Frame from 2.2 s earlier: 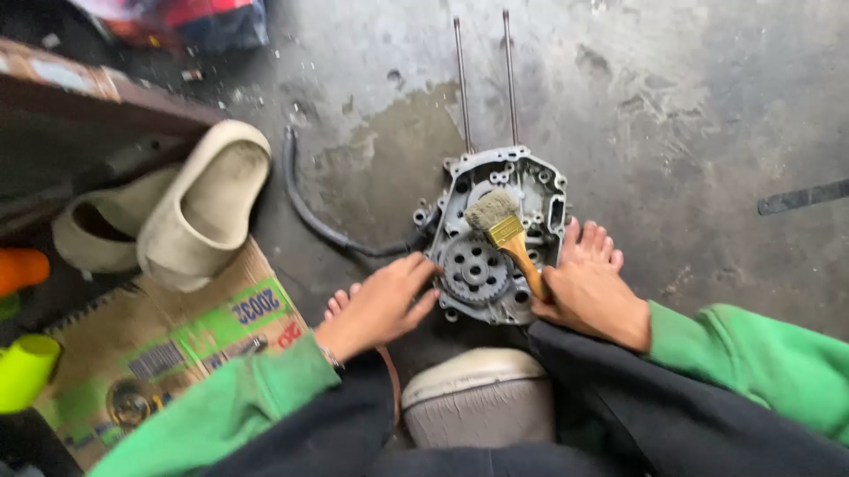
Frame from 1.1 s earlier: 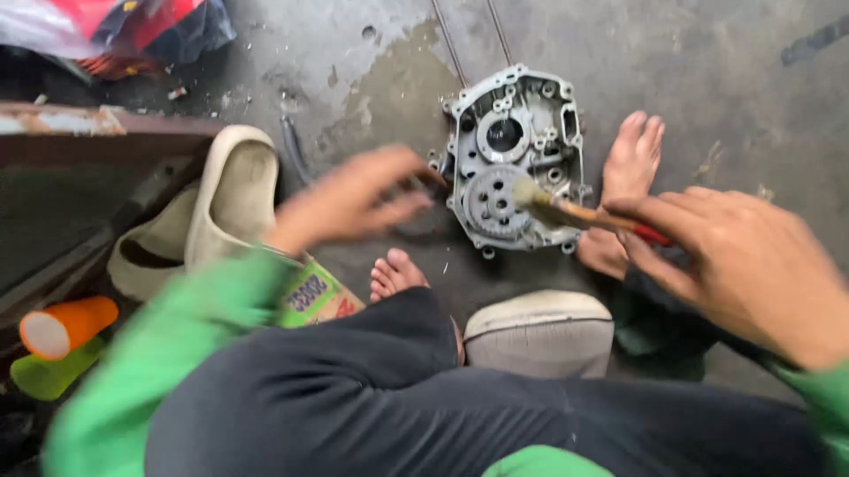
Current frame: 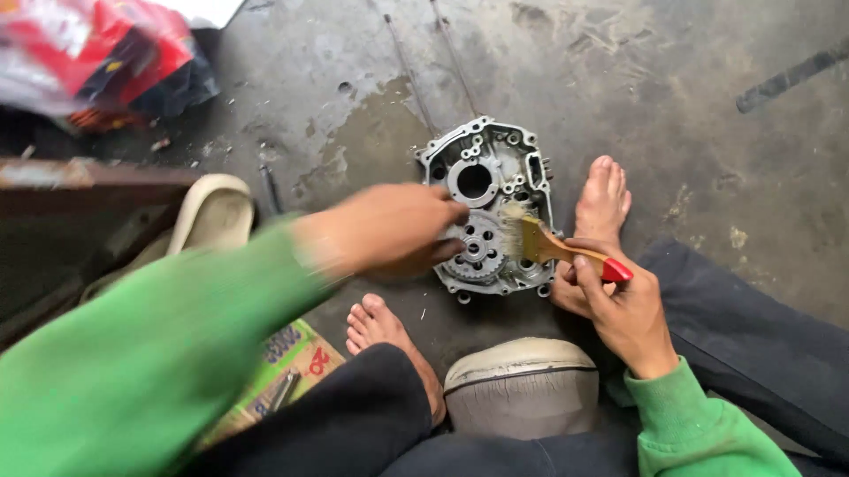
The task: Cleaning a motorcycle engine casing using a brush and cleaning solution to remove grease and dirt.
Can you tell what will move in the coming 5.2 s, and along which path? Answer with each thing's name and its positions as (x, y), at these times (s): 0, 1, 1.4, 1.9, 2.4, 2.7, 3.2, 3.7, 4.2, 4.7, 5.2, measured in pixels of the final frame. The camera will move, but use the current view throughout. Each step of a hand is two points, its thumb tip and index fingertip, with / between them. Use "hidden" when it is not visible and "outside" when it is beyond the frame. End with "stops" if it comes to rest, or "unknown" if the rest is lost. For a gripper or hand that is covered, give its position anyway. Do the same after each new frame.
wooden paintbrush with red handle tip: (557, 246) (544, 251) (538, 260) (561, 242) (488, 252) (494, 249) (565, 236) (548, 207) (556, 254) (555, 259) (560, 264)
left hand: (463, 244)/(447, 228) (433, 320)/(432, 300) (412, 241)/(399, 217) (421, 249)/(426, 243) (421, 242)/(426, 238) (422, 243)/(426, 241) (426, 241)/(427, 238) (429, 238)/(429, 234) (425, 240)/(428, 238) (449, 247)/(468, 221) (475, 242)/(490, 229)
right hand: (578, 260)/(567, 239) (582, 262)/(569, 240) (560, 282)/(545, 262) (587, 258)/(576, 238) (505, 266)/(495, 243) (507, 269)/(498, 249) (588, 246)/(578, 257) (564, 240)/(559, 206) (572, 260)/(564, 253) (574, 253)/(558, 283) (586, 260)/(559, 266)

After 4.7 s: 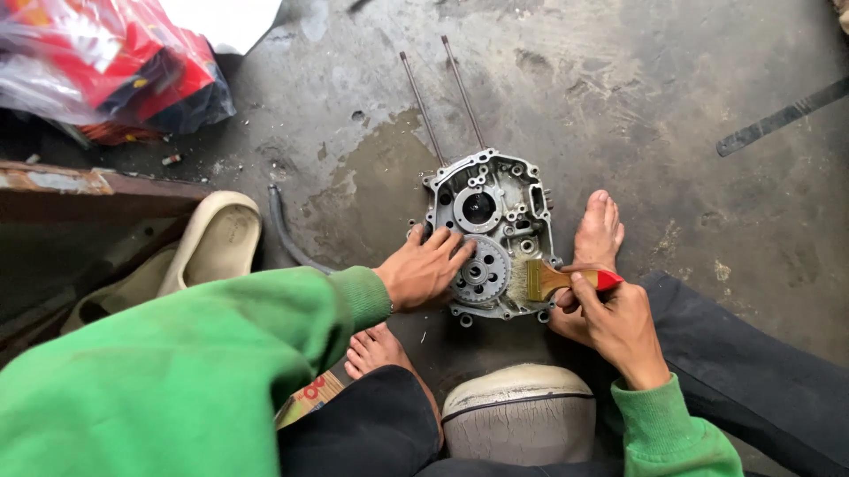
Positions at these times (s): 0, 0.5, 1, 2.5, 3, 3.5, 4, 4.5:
wooden paintbrush with red handle tip: (558, 280) (562, 285) (572, 272) (544, 267) (496, 294) (499, 283) (536, 254) (494, 275)
round toothed metal clutch hub with holes: (478, 270) (478, 270) (476, 282) (466, 230) (459, 215) (457, 218) (448, 204) (441, 204)
left hand: (453, 268)/(471, 244) (477, 264)/(491, 253) (459, 297)/(494, 246) (484, 240)/(466, 227) (476, 221)/(456, 214) (472, 222)/(452, 217) (466, 211)/(449, 212) (455, 207)/(431, 212)
right hand: (576, 274)/(561, 302) (587, 281)/(561, 287) (602, 272)/(590, 289) (560, 282)/(554, 275) (510, 310)/(502, 294) (506, 301)/(507, 291) (547, 267)/(544, 249) (497, 268)/(496, 277)

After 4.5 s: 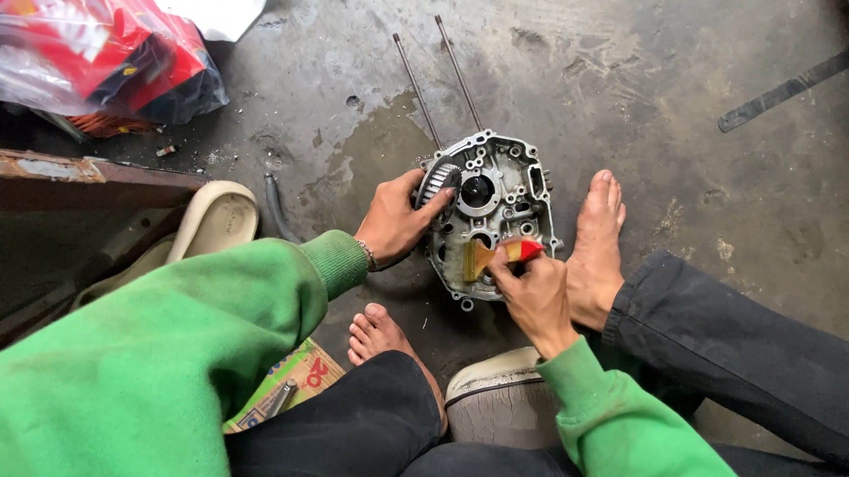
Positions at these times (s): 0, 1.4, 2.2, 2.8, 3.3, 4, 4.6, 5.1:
wooden paintbrush with red handle tip: (495, 257) (524, 277) (554, 269) (549, 262) (545, 273) (524, 288) (556, 264) (552, 264)
round toothed metal clutch hub with holes: (439, 186) (442, 197) (441, 201) stops
left hand: (454, 189)/(430, 195) (454, 204)/(431, 207) (450, 208)/(427, 216) (454, 214)/(432, 215) (456, 212)/(436, 214) (456, 213)/(437, 214) (456, 220)/(450, 213) (456, 212)/(440, 211)
right hand: (498, 250)/(497, 259) (550, 284)/(534, 269) (576, 276)/(556, 264) (549, 265)/(563, 268) (548, 289)/(542, 278) (536, 315)/(518, 303) (570, 288)/(550, 271) (552, 288)/(537, 257)

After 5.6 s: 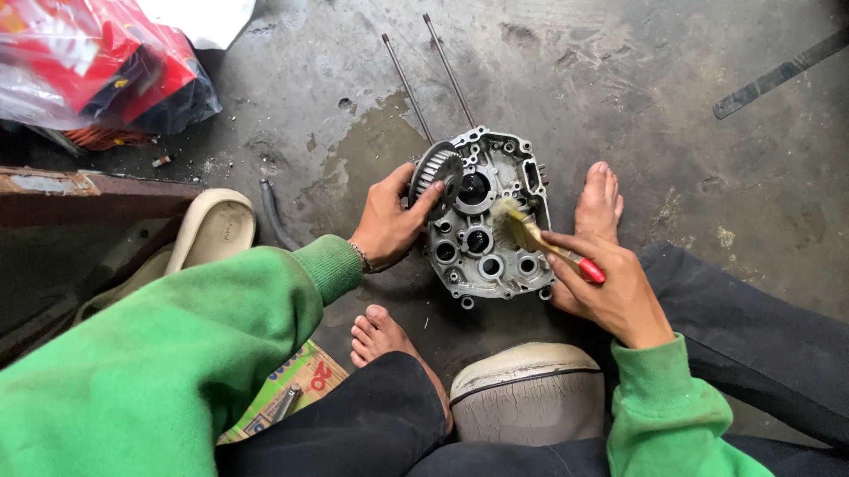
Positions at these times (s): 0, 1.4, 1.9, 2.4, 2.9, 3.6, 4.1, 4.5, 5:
wooden paintbrush with red handle tip: (543, 240) (470, 232) (512, 223) (534, 235) (533, 176) (525, 183) (509, 195) (484, 240) (489, 208)
round toothed metal clutch hub with holes: (436, 178) (413, 154) (425, 167) (426, 177) (430, 186) (432, 192) (428, 168) (418, 151) (425, 173)
left hand: (438, 184)/(424, 190) (423, 155)/(406, 166) (428, 167)/(412, 178) (430, 178)/(414, 192) (437, 187)/(418, 197) (442, 188)/(426, 198) (436, 172)/(419, 184) (421, 155)/(410, 166) (423, 172)/(409, 187)
right hand: (548, 265)/(541, 238) (497, 279)/(467, 262) (534, 275)/(504, 244) (522, 262)/(515, 232) (544, 196)/(544, 173) (533, 201)/(533, 177) (511, 229)/(510, 200) (498, 286)/(480, 255) (488, 242)/(481, 218)

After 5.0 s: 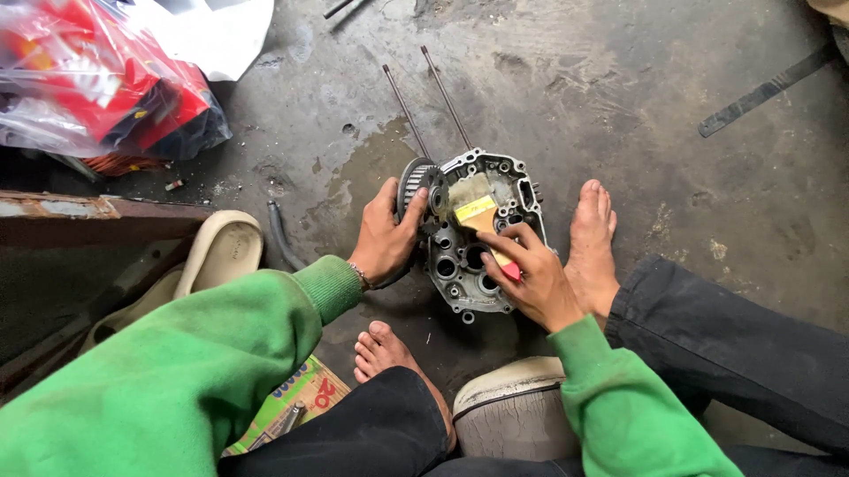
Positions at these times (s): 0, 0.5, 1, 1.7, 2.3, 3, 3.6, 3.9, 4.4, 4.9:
wooden paintbrush with red handle tip: (484, 225) (490, 236) (472, 236) (487, 305) (531, 285) (663, 226) (657, 179) (646, 198) (595, 242) (590, 248)
round toothed metal clutch hub with holes: (423, 193) (426, 178) (409, 170) (416, 187) (425, 204) (467, 206) (489, 239) (489, 255) (483, 248) (464, 230)
left hand: (421, 192)/(408, 207) (422, 162)/(413, 185) (413, 153)/(412, 172) (414, 174)/(403, 191) (429, 196)/(420, 209) (461, 237)/(449, 226) (449, 235)/(467, 233) (446, 247)/(470, 238) (438, 239)/(459, 235) (418, 222)/(442, 217)
right hand: (485, 258)/(477, 235) (504, 270)/(501, 239) (484, 272)/(481, 239) (499, 322)/(492, 308) (546, 320)/(531, 291) (708, 262)/(686, 220) (690, 213)/(661, 172) (680, 204)/(664, 194) (666, 298)/(609, 254) (660, 298)/(599, 257)

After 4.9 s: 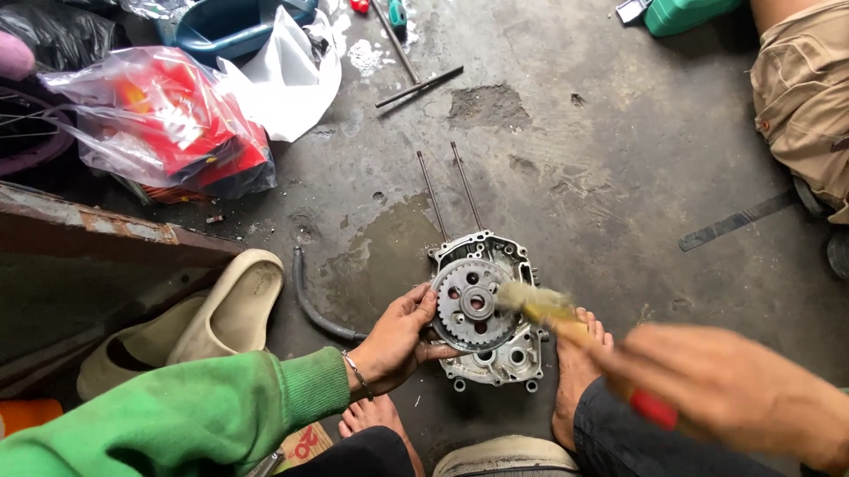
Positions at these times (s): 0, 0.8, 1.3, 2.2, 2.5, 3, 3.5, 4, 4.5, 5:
wooden paintbrush with red handle tip: (584, 339) (584, 391) (579, 399) (619, 367) (608, 358) (621, 328) (593, 341) (580, 339) (585, 355) (589, 352)
round toothed metal clutch hub with holes: (475, 305) (471, 302) (472, 300) (491, 354) (500, 364) (489, 311) (484, 297) (486, 294) (478, 314) (484, 332)
left hand: (437, 291)/(456, 290) (430, 285)/(452, 282) (432, 284)/(452, 283) (469, 318)/(477, 325) (478, 326)/(490, 334) (453, 288)/(471, 283) (444, 282)/(446, 272) (452, 281)/(455, 271) (466, 319)/(466, 325) (471, 359)/(473, 341)
right hand: (639, 392)/(591, 348) (646, 437)/(594, 405) (643, 450)/(593, 417) (683, 419)/(622, 374) (674, 408)/(611, 365) (668, 382)/(632, 327) (636, 392)/(605, 351) (635, 397)/(589, 344) (627, 405)/(582, 362) (609, 383)/(566, 339)

